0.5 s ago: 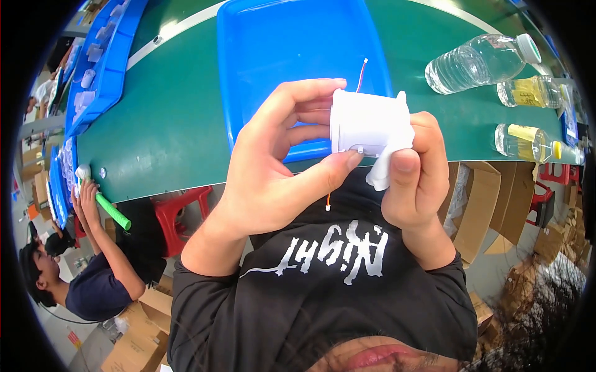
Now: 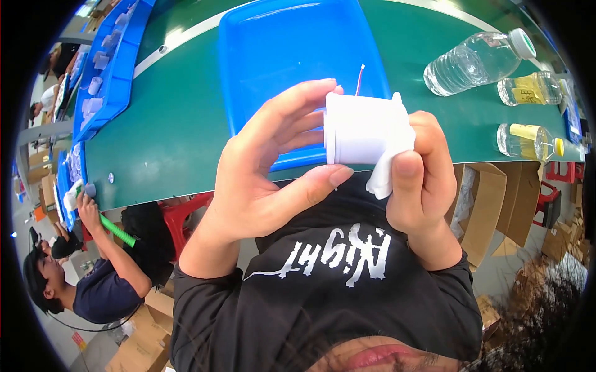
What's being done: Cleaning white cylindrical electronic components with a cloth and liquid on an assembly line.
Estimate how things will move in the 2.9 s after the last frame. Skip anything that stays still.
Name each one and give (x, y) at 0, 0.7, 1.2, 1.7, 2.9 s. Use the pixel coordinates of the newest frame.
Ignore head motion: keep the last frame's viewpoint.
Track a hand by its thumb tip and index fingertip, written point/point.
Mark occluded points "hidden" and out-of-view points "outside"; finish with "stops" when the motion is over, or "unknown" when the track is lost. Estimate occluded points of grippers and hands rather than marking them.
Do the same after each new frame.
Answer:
white cylindrical component with wires: (359, 129) (356, 143) (354, 133) (352, 136) (268, 92)
white cleaning cloth: (393, 149) (387, 161) (385, 154) (379, 157) (421, 98)
left hand: (338, 171)/(324, 80) (336, 176)/(328, 94) (327, 173)/(319, 90) (319, 163)/(325, 95) (275, 106)/(268, 70)
right hand: (391, 151)/(390, 145) (375, 176)/(384, 161) (377, 160)/(384, 153) (389, 143)/(377, 151) (460, 106)/(443, 92)

